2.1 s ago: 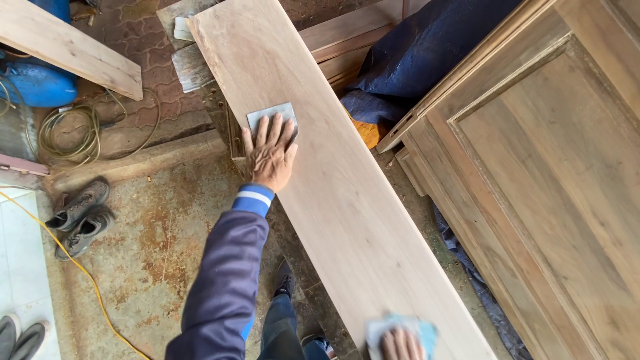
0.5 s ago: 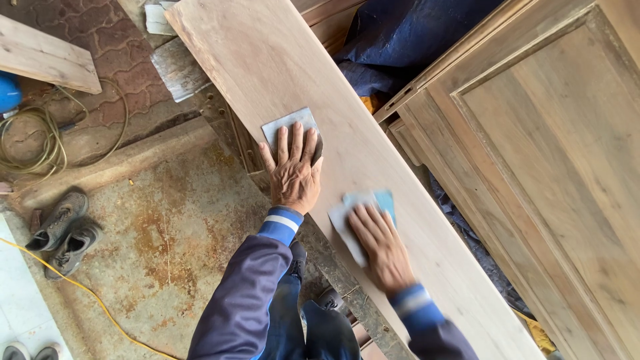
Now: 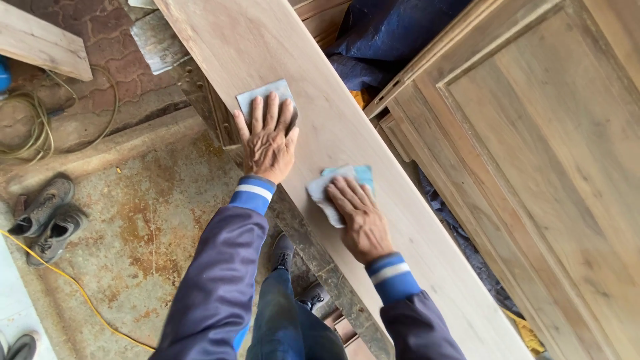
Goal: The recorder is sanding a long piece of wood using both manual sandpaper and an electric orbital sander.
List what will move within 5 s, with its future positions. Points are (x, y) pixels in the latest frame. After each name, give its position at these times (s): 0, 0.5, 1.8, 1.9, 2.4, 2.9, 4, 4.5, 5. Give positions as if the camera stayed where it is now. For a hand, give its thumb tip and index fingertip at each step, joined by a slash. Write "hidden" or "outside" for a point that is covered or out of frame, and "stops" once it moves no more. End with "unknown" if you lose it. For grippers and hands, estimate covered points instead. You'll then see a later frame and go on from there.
grey square sandpaper piece: (267, 107) (380, 233) (288, 109) (291, 109) (296, 107) (286, 90) (343, 332) (240, 199) (239, 67)
folded grey and blue sandpaper: (340, 193) (500, 344) (319, 224) (312, 207) (304, 194) (330, 249) (387, 306) (368, 275) (298, 219)
left hand: (298, 129)/(288, 99) (382, 235)/(377, 239) (314, 135)/(308, 103) (314, 135)/(308, 103) (313, 132)/(315, 102) (305, 118)/(307, 87) (316, 314)/(319, 312) (224, 204)/(243, 192) (258, 91)/(255, 70)
right hand: (351, 216)/(336, 188) outside/(455, 334) (323, 246)/(307, 216) (316, 235)/(299, 203) (297, 214)/(289, 186) (327, 263)/(317, 236) (385, 317)/(379, 306) (377, 290)/(378, 274) (301, 238)/(299, 212)

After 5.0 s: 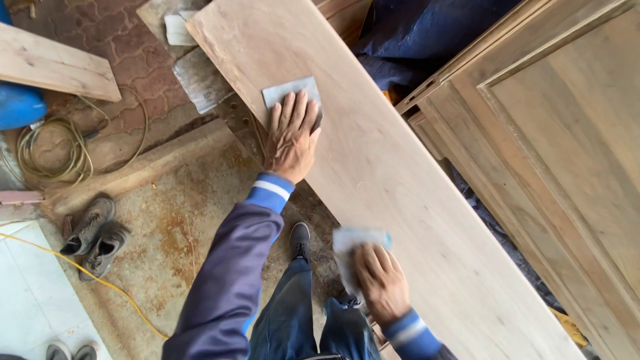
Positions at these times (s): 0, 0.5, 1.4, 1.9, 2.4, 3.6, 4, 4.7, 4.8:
grey square sandpaper piece: (293, 103) (294, 95) (295, 91) (294, 92) (291, 95) (419, 226) (329, 127) (291, 88) (292, 89)
folded grey and blue sandpaper: (360, 255) (337, 215) (405, 273) (416, 274) (378, 188) hidden (432, 320) (436, 294) (409, 257)
left hand: (313, 127)/(309, 104) (318, 126)/(314, 93) (317, 125)/(317, 90) (317, 126)/(316, 90) (314, 131)/(314, 93) (435, 257)/(447, 238) (355, 148)/(348, 116) (320, 116)/(315, 82) (320, 115)/(314, 81)
right hand: (364, 274)/(361, 249) (346, 238)/(340, 215) (402, 277)/(398, 260) (412, 279)/(409, 260) (384, 208)/(381, 182) unknown

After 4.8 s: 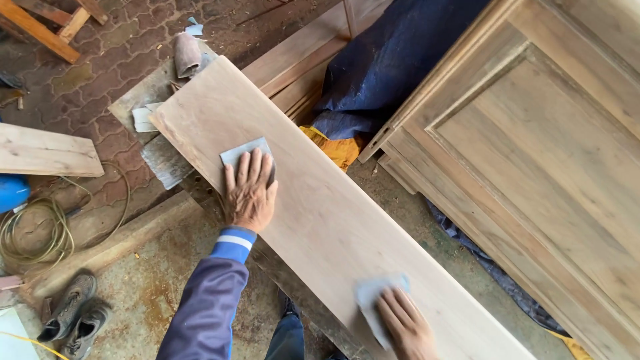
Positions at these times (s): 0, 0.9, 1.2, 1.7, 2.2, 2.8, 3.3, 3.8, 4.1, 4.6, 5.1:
grey square sandpaper piece: (248, 162) (249, 158) (252, 159) (244, 158) (245, 158) (243, 157) (425, 285) (398, 289) (260, 175) (240, 159) (212, 109)
folded grey and blue sandpaper: (382, 305) (304, 201) (393, 311) (382, 246) (339, 195) (349, 204) (342, 216) (334, 229) (330, 237) (348, 261) (424, 291)
left hand: (276, 181)/(268, 153) (276, 182)/(268, 154) (276, 182)/(270, 153) (270, 181)/(263, 153) (272, 181)/(264, 152) (272, 177)/(263, 149) (425, 311)/(435, 286) (392, 310)/(405, 285) (287, 190)/(278, 165) (268, 175)/(257, 150) (237, 137)/(234, 108)
right hand: (385, 312)/(380, 296) (319, 228)/(309, 202) (390, 316)/(385, 298) (387, 262)/(375, 236) (352, 215)/(341, 192) (360, 225)/(351, 201) unknown

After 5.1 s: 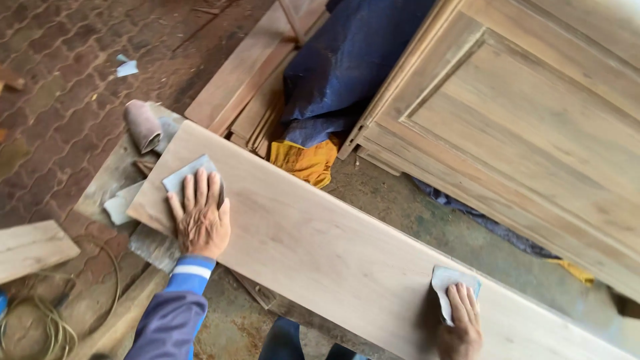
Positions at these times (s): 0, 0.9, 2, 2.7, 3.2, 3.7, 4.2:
grey square sandpaper piece: (193, 182) (189, 180) (530, 325) (340, 234) (341, 234) (342, 233) (379, 229)
folded grey and blue sandpaper: (455, 291) (323, 205) outside (455, 280) (484, 294) (526, 314) (535, 322)
left hand: (229, 201)/(216, 173) (223, 199)/(212, 169) (525, 355)/(543, 327) (361, 254)/(353, 226) (365, 254)/(356, 225) (367, 253)/(357, 224) (404, 249)/(400, 232)
right hand: (446, 306)/(445, 282) (328, 231)/(328, 199) outside/(626, 354) (470, 307)/(465, 275) (489, 306)/(490, 281) (521, 327)/(521, 300) (547, 344)/(550, 314)

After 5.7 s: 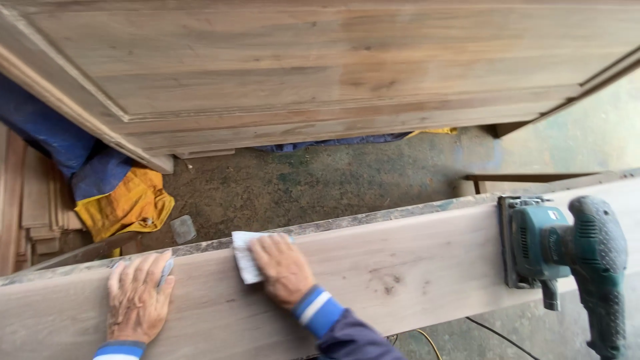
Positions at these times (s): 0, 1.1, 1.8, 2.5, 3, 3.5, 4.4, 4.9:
folded grey and blue sandpaper: (259, 255) (298, 253) (268, 307) (348, 297) (314, 331) (273, 334) (427, 295) (466, 323)
right hand: (285, 267)/(269, 236) (326, 272)/(306, 240) (303, 308)/(286, 283) (354, 306)/(351, 287) (321, 338)/(322, 321) (302, 341)/(294, 319) (403, 294)/(413, 294) (433, 325)/(441, 311)

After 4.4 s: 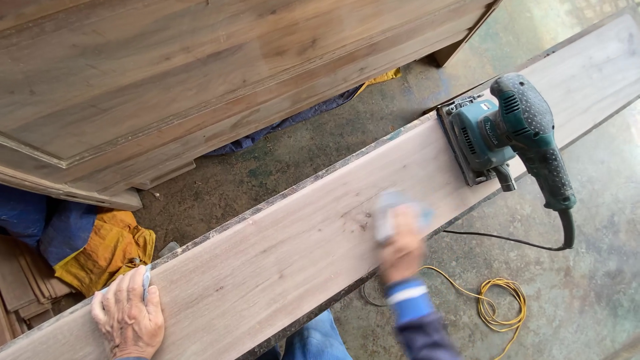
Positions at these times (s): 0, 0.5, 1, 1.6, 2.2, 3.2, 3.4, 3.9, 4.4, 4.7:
grey square sandpaper piece: (132, 286) (133, 284) (133, 288) (129, 289) (377, 228) (101, 342) outside outside outside outside
folded grey and blue sandpaper: (400, 216) (442, 228) (408, 239) (401, 193) (428, 159) (220, 276) (309, 207) (105, 323) (99, 344) (181, 317)
left hand: (155, 289)/(141, 267) (155, 288)/(141, 270) (156, 290)/(141, 269) (155, 292)/(139, 270) (375, 254)/(386, 225) (153, 335)/(114, 317) outside outside outside outside
right hand: (379, 224)/(389, 221) (415, 241)/(418, 227) (387, 256)/(388, 239) (386, 207)/(386, 194) (431, 174)/(425, 156) (254, 284)/(215, 269) (320, 225)/(292, 211) (149, 322)/(98, 324) (122, 349)/(84, 352) (201, 317)/(164, 326)

